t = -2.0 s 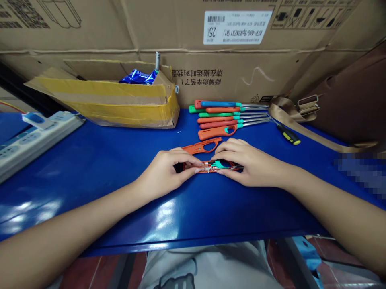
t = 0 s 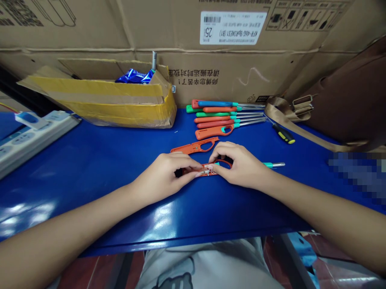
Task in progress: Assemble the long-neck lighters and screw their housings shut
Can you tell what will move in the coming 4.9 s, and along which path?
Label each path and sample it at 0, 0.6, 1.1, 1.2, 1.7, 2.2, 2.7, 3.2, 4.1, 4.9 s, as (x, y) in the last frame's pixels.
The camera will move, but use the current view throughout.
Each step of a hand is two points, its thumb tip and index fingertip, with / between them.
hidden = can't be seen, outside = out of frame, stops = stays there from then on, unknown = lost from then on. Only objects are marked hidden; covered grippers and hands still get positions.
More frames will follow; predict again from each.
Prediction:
left hand: (202, 174)/(206, 172) (198, 178)/(209, 171) (197, 179)/(210, 177) (197, 179)/(209, 177) (197, 178)/(210, 176) (196, 179)/(211, 175) (196, 179)/(209, 174) (197, 180)/(209, 174) (198, 180)/(210, 174) (197, 177)/(210, 172)
right hand: (211, 166)/(212, 167) (226, 171)/(225, 170) (222, 175)/(221, 176) (222, 178)/(223, 178) (222, 172)/(222, 175) (220, 172)/(222, 175) (228, 172)/(224, 175) (229, 173)/(222, 179) (224, 169)/(226, 173) (224, 169)/(223, 167)

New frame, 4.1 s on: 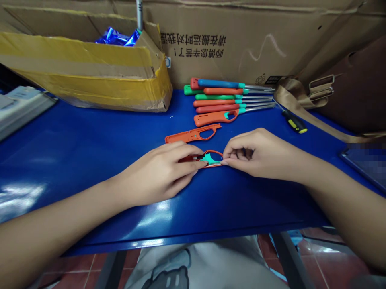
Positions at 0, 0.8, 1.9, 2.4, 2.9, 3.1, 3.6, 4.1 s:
orange long-neck lighter: (208, 161) (208, 159) (203, 162) stops
orange housing half: (194, 135) (194, 135) (194, 137) (201, 141) (204, 134) (206, 138) (202, 148) (197, 157)
left hand: (195, 173)/(209, 166) (194, 169)/(209, 164) (180, 141)/(185, 141) (185, 147)/(190, 142) (183, 143)/(191, 130) (184, 150)/(195, 130) (186, 163)/(189, 145) (185, 169)/(188, 159)
right hand: (226, 161)/(228, 165) (225, 160)/(225, 158) (230, 135)/(215, 133) (224, 141)/(221, 141) (227, 132)/(228, 136) (230, 130)/(231, 138) (215, 159)/(212, 138) (210, 165)/(208, 150)

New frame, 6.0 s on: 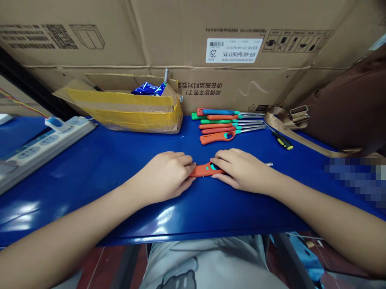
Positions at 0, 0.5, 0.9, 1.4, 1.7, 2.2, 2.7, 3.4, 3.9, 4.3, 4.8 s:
orange long-neck lighter: (204, 172) (206, 165) (209, 167) (209, 159) (208, 160) (211, 164) (210, 174) (208, 167) (207, 165) (191, 143) (195, 150)
orange housing half: (203, 169) (205, 162) (207, 165) (207, 158) (206, 158) (210, 162) (208, 172) (206, 166) (204, 165) (189, 146) (193, 153)
left hand: (193, 177)/(192, 172) (200, 170)/(200, 164) (203, 175)/(205, 167) (199, 167)/(202, 161) (199, 167)/(201, 162) (206, 163)/(209, 165) (206, 184)/(211, 174) (201, 176)/(205, 170) (200, 171)/(208, 163) (185, 152)/(187, 148) (190, 159)/(189, 157)
right hand: (214, 176)/(212, 166) (217, 168)/(216, 166) (218, 170)/(217, 167) (223, 162)/(224, 159) (223, 163)/(224, 161) (222, 168)/(211, 156) (219, 179)/(212, 174) (224, 169)/(229, 171) (217, 168)/(224, 165) (233, 141)/(233, 133) (229, 150)/(227, 148)

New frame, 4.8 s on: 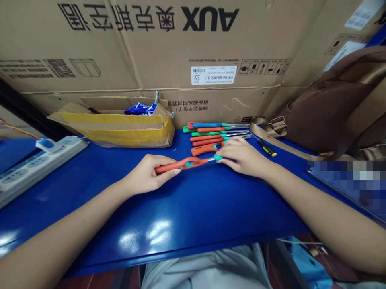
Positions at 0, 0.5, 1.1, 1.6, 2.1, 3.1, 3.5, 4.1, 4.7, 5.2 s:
orange long-neck lighter: (186, 164) (189, 171) (191, 175) (195, 169) (197, 166) (207, 171) (207, 171) (208, 174) (207, 176) (214, 180)
orange housing half: (184, 166) (187, 172) (190, 176) (194, 171) hidden hidden hidden hidden hidden hidden
black and yellow screwdriver: (266, 148) (266, 148) (266, 148) (266, 148) (266, 148) (263, 142) (262, 140) (254, 114) (193, 148) (210, 138)
tiny silver screw: hidden hidden hidden hidden hidden hidden hidden hidden (171, 150) (185, 154)
left hand: (181, 173)/(181, 170) (189, 178)/(182, 185) (190, 183)/(182, 190) (186, 178)/(190, 170) (183, 174)/(189, 164) (188, 180)/(192, 170) (188, 181)/(193, 170) (192, 183)/(196, 172) (190, 186)/(196, 174) (197, 193)/(201, 179)
right hand: (218, 161)/(216, 159) (213, 169)/(211, 167) (218, 172)/(212, 172) (215, 169)/(214, 167) (219, 165)/(219, 166) (229, 151)/(229, 150) (262, 150)/(265, 135) (254, 116)/(255, 111) (197, 149)/(195, 147) (224, 123)/(226, 132)

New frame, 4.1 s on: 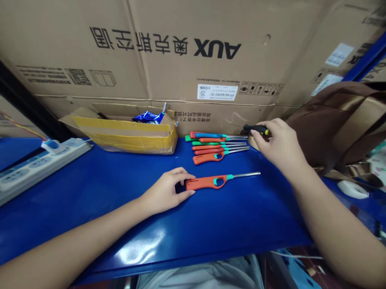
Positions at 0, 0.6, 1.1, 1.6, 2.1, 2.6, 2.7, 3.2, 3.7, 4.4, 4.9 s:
orange long-neck lighter: (210, 182) (208, 185) (215, 188) (217, 192) stops
black and yellow screwdriver: (253, 129) (198, 157) (218, 148) (221, 160) (221, 161) (223, 161) (224, 161) (224, 167) (222, 172) (220, 177) (217, 150)
tiny silver screw: hidden (175, 157) (189, 162) (198, 185) (197, 185) (196, 186) (196, 187) (196, 188) (196, 189) (192, 187) (194, 185)
left hand: (194, 190)/(198, 180) (192, 194)/(198, 182) (198, 201)/(203, 187) (200, 193)/(201, 187) (199, 189)/(198, 189) (196, 189)/(196, 190) (196, 190)/(196, 192) (195, 191)/(196, 193) (194, 191)/(195, 193) (194, 188)/(193, 190) (201, 201)/(202, 181)
right hand: (253, 131)/(254, 126) (200, 157)/(199, 155) (228, 135)/(228, 144) (230, 144)/(226, 153) (230, 146)/(227, 154) (234, 145)/(228, 152) (235, 146)/(229, 153) (236, 154)/(227, 157) (232, 165)/(225, 162) (223, 184)/(221, 168) (213, 155)/(224, 129)

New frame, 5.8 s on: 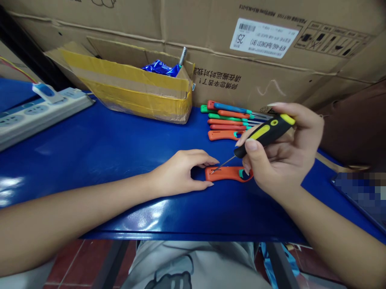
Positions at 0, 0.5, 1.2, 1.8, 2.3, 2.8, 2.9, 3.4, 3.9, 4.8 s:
black and yellow screwdriver: (257, 138) (253, 141) (250, 143) (241, 142) (242, 142) (245, 149) (240, 147) (241, 147) (244, 148) (244, 143)
left hand: (212, 183)/(221, 166) (212, 182)/(220, 166) (213, 183)/(220, 165) (213, 184)/(219, 167) (213, 183)/(219, 167) (213, 182)/(217, 171) (213, 183)/(218, 170) (213, 184)/(217, 171) (214, 184)/(211, 169) (214, 185)/(198, 181)
right hand: (245, 143)/(275, 111) (239, 150)/(267, 113) (234, 156)/(262, 118) (234, 158)/(246, 109) (229, 160)/(250, 115) (230, 160)/(257, 121) (240, 156)/(252, 114) (245, 158)/(251, 113) (237, 160)/(251, 120) (229, 160)/(256, 117)

